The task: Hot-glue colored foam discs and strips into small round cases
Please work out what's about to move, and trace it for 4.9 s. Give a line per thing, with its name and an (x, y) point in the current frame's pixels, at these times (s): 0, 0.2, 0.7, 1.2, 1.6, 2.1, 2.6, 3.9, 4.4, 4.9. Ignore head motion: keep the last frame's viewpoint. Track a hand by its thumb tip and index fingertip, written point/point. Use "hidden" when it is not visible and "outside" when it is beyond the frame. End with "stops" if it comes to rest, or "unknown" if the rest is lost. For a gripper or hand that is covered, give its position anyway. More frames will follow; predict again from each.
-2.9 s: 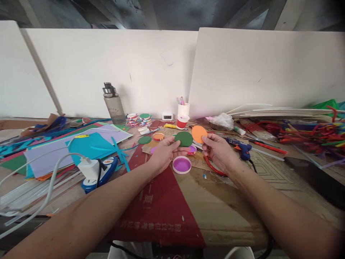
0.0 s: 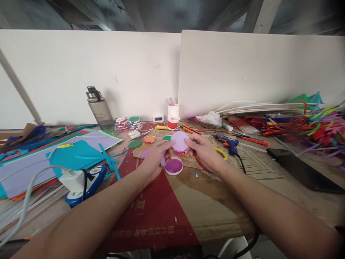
green and lavender foam disc: (180, 141) (180, 140) (176, 138) (175, 137) (171, 139) (170, 139) (174, 142) (173, 138) (176, 143) (172, 137)
blue hot glue gun: (230, 143) (230, 143) (229, 142) (236, 134) (218, 118) (196, 135) stops
left hand: (177, 141)/(171, 148) (178, 144)/(172, 149) (174, 141)/(169, 147) (173, 141)/(169, 146) (169, 139)/(164, 142) (167, 141)/(163, 143) (172, 143)/(167, 146) (170, 141)/(166, 143) (174, 143)/(170, 145) (168, 140)/(165, 143)
right hand: (184, 139)/(189, 145) (183, 138)/(187, 145) (224, 142)/(230, 144) (231, 134)/(232, 135) (213, 130)/(213, 123) (193, 146)/(193, 140) (193, 146)/(193, 142) (195, 145)/(192, 136) (192, 147)/(191, 143) (194, 146)/(192, 140)

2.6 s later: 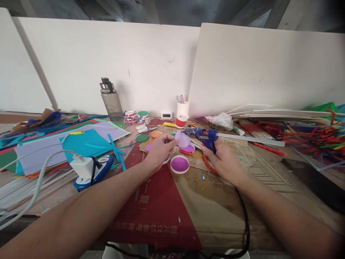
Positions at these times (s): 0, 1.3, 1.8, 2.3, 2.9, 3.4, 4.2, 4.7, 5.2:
green and lavender foam disc: (182, 140) (182, 135) (184, 141) (181, 134) (179, 132) (177, 130) (182, 135) (179, 132) (176, 129)
left hand: (180, 141)/(175, 143) (179, 138)/(173, 140) (182, 141)/(178, 142) (176, 137)/(173, 139) (176, 136)/(171, 138) (175, 134)/(170, 137) (178, 138)/(175, 141) (176, 135)/(172, 139) (173, 133)/(169, 137)

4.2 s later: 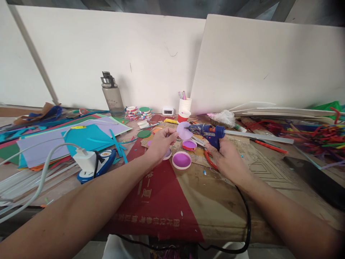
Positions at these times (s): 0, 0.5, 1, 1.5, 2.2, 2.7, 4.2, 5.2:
green and lavender foam disc: (184, 131) (182, 128) (179, 125) (179, 125) (182, 129) (183, 128) (179, 126) (175, 122)
blue hot glue gun: (212, 132) (215, 131) (210, 135) (211, 134) (210, 134) (207, 137) (209, 135) (225, 127)
left hand: (180, 134)/(177, 137) (178, 131)/(174, 135) (175, 128)/(172, 132) (175, 128)/(172, 132) (178, 132)/(175, 135) (178, 131)/(176, 135) (176, 129)/(173, 133) (174, 127)/(169, 130)
right hand: (206, 143)/(203, 135) (208, 141)/(206, 136) (205, 145)/(203, 140) (206, 144)/(203, 138) (204, 145)/(203, 142) (203, 146)/(202, 144) (204, 146)/(202, 139) (214, 136)/(218, 138)

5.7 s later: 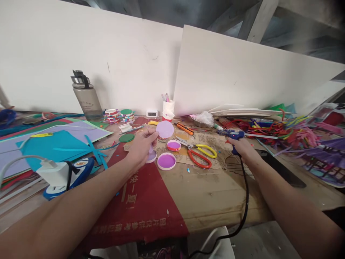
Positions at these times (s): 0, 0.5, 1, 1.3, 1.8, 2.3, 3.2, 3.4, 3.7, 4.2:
green and lavender foam disc: (165, 129) (166, 132) (172, 135) (175, 136) (181, 135) (179, 137) (175, 140) hidden hidden hidden
orange foam disc: hidden hidden hidden hidden (166, 136) (173, 140) (173, 141) (173, 140) (176, 142) (177, 142)
blue hot glue gun: (214, 137) (220, 143) (223, 145) stops
left hand: (162, 133)/(158, 136) (164, 134)/(161, 138) (168, 137)/(163, 141) (166, 134)/(165, 138) (169, 138)/(164, 135) (173, 143)/(166, 141) (176, 145)/(163, 143) (174, 144)/(161, 141) (177, 146)/(168, 139) (179, 144)/(170, 147)

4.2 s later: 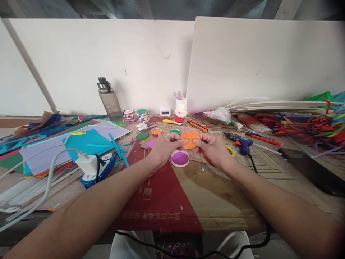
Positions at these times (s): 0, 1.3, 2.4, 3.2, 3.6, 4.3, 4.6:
green and lavender foam disc: hidden hidden hidden (184, 142) (186, 146) (182, 157) (183, 158)
orange foam disc: (190, 139) (196, 145) (193, 144) hidden hidden hidden hidden
left hand: (192, 141)/(182, 144) (201, 149)/(196, 149) (200, 148)/(192, 148) (185, 136)/(183, 139) (184, 144)/(183, 140) (177, 143)/(175, 146) (181, 169)/(184, 146)
right hand: (190, 140)/(194, 146) (193, 137)/(195, 142) (193, 138)/(196, 144) (191, 145)/(188, 142) (189, 145)/(190, 139) (184, 153)/(182, 150) (185, 154)/(180, 153)

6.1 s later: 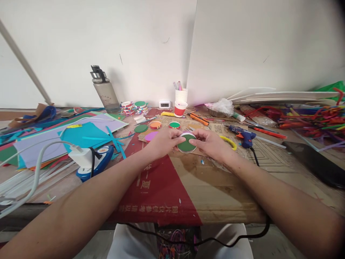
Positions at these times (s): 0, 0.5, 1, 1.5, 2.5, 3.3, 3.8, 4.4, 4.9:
green and lavender foam disc: (187, 143) (187, 144) (186, 146) (183, 160) (183, 160) hidden hidden hidden hidden
round purple case with white rim: (187, 142) (188, 144) (185, 146) (180, 164) stops
round magenta case with red rim: (187, 132) (187, 132) (187, 132) (187, 132) (183, 138) (182, 157) (181, 159) stops
left hand: (185, 139)/(186, 143) (188, 144)/(188, 142) (187, 136)/(184, 139) (166, 125)/(165, 130) (184, 140)/(180, 135) (177, 132)/(172, 140) (174, 131)/(170, 139) (165, 128)/(161, 135) (169, 136)/(165, 136)
right hand: (188, 142)/(188, 140) (188, 140)/(189, 141) (182, 157)/(180, 139) (188, 143)/(185, 137) (185, 146)/(184, 130) (186, 171)/(181, 151) (185, 175)/(178, 150) (186, 177)/(174, 148) (185, 173)/(176, 151)

